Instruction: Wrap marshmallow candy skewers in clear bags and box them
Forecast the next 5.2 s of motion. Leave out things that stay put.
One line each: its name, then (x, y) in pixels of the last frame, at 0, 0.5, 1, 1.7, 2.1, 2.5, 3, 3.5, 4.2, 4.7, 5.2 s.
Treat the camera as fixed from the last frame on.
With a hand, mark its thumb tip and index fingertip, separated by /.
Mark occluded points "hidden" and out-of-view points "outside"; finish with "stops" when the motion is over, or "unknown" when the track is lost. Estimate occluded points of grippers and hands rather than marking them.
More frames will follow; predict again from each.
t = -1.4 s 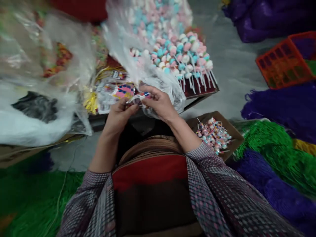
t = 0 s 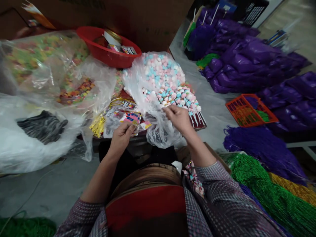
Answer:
clear printed candy bag: (130, 121) (126, 120) (121, 121) (126, 123) (127, 123) (134, 129) (140, 135) (138, 124) (119, 113) (131, 117) (131, 109)
pastel marshmallow skewer: hidden hidden (172, 104) (158, 117) (156, 122) (154, 128) (153, 132) (149, 128) (143, 127) (142, 129) (144, 124)
left hand: (136, 125)/(135, 131) (129, 122)/(130, 124) (123, 120)/(125, 123) (123, 124)/(127, 127) (124, 125)/(128, 127) (132, 127)/(134, 128) (145, 142)/(145, 135) (147, 123)/(145, 121) (122, 104)/(132, 106) (131, 106)/(138, 111) (136, 113)/(140, 106)
right hand: (162, 107)/(164, 115) (174, 103)/(176, 101) (176, 108)/(174, 109) (170, 126)/(171, 128) (171, 127)/(171, 128) (172, 128)/(173, 129) (170, 130)/(170, 132) (165, 135)/(165, 140) (160, 137)/(158, 140) (154, 139)/(153, 147) (155, 139)/(152, 139)

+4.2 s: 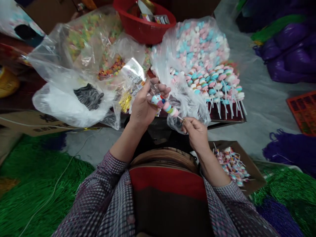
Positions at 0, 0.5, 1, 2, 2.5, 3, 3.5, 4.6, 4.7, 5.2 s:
clear printed candy bag: (144, 87) (155, 92) (156, 84) (149, 90) (155, 90) (156, 82) (148, 93) (148, 91) (148, 92) (148, 94)
pastel marshmallow skewer: (165, 105) (165, 107) (167, 103) (163, 102) (164, 103) (164, 102) (159, 106) (156, 105) stops
left hand: (148, 76)/(158, 81) (157, 80)/(163, 87) (161, 88)/(165, 83) (166, 95)/(170, 103) (153, 80)/(162, 83) (166, 94)/(171, 93) (162, 90)/(161, 97) (159, 91)/(162, 103) (156, 90)/(160, 102) (157, 94)/(163, 101)
right hand: (183, 119)/(180, 123) (176, 120)/(173, 128) (176, 121)/(173, 121) (171, 120)/(172, 122) (175, 120)/(173, 120) (175, 119)/(171, 124) (173, 120)/(170, 129) (168, 120)/(166, 128) (169, 120)/(165, 124) (168, 121)/(168, 128)

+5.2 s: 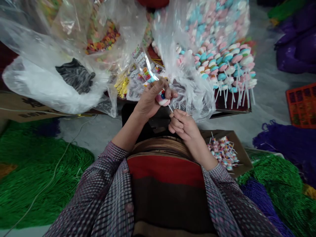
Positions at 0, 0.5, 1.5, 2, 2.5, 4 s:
clear printed candy bag: (149, 75) (153, 75) (153, 77) (158, 82) (169, 80) (185, 88)
pastel marshmallow skewer: (157, 90) (159, 84) (158, 87) (162, 89) (170, 83) (184, 89)
left hand: (160, 75)/(167, 85) (174, 82)/(172, 94) (163, 76)/(169, 84) (171, 85)/(175, 89) (175, 93)/(177, 88) (175, 99)/(176, 100)
right hand: (172, 109)/(170, 116) (172, 106)/(170, 110) (168, 103)/(164, 109) (169, 101)/(169, 109) (180, 100)/(175, 103) (179, 101)/(175, 104)

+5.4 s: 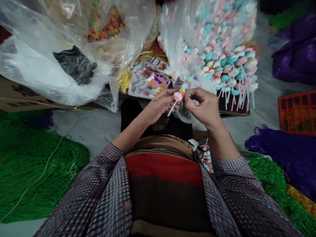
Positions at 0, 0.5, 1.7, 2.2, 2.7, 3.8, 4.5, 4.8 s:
clear printed candy bag: (184, 88) (176, 93) (176, 90) (173, 86) (166, 88) (164, 78) (178, 73) (179, 75)
pastel marshmallow skewer: (183, 90) (176, 95) (175, 92) (173, 88) (166, 92) (166, 84) (179, 76) (179, 78)
left hand: (176, 95)/(178, 94) (176, 96)/(171, 98) (172, 94)/(170, 97) (171, 100)/(168, 102) (173, 75)/(173, 82) (163, 70)/(173, 79) (181, 95)/(174, 97) (174, 95)/(174, 98)
right hand: (185, 98)/(183, 100) (178, 98)/(179, 99) (171, 95)/(172, 91) (173, 92)/(173, 95) (175, 103)/(170, 105) (171, 107)/(166, 111) (182, 105)/(176, 99) (181, 107)/(175, 98)

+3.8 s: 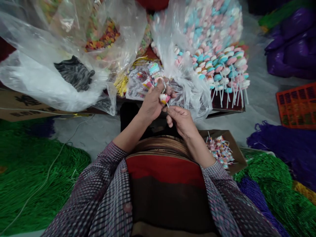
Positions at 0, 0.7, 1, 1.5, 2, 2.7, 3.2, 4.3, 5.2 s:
clear printed candy bag: (158, 80) (171, 75) (172, 77) (169, 79) (170, 80) (166, 80) (160, 90) (156, 92) (162, 94)
pastel marshmallow skewer: (160, 86) (172, 78) (173, 80) (169, 81) (171, 82) (167, 82) (162, 92) (158, 94) (161, 93)
left hand: (157, 73)/(167, 81) (175, 96)/(169, 98) (169, 96)/(169, 99) (165, 97)/(166, 99) (170, 95)/(169, 96) (173, 99)/(169, 102) (167, 100)/(168, 103) (169, 104)/(170, 107) (160, 82)/(171, 85)
right hand: (166, 108)/(162, 112) (177, 105)/(171, 100) (176, 107)/(171, 99) (172, 103)/(167, 97) (174, 106)/(170, 98) (172, 106)/(169, 99) (172, 108)/(166, 100) (167, 105)/(168, 108) (171, 101)/(169, 103)

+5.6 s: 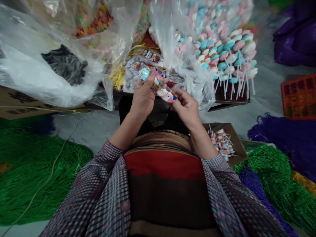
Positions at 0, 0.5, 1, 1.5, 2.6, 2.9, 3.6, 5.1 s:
clear printed candy bag: (157, 85) (158, 85) (163, 90) (154, 85) (157, 87) (157, 90) (157, 93) (158, 95)
pastel marshmallow skewer: (156, 84) (157, 85) (163, 91) (153, 86) (158, 89) (158, 92) (158, 95) (158, 97)
left hand: (149, 71)/(163, 72) (165, 77)/(169, 73) (162, 73)/(163, 69) (146, 69)/(148, 60) (153, 72)/(155, 66) (152, 71)/(155, 64) (151, 72)/(151, 65) (151, 66)/(154, 64)
right hand: (169, 98)/(167, 91) (171, 96)/(169, 96) (171, 99)/(170, 105) (173, 103)/(171, 102) (170, 110)/(163, 105) (173, 109)/(165, 105) (167, 111)/(162, 103) (172, 101)/(168, 101)

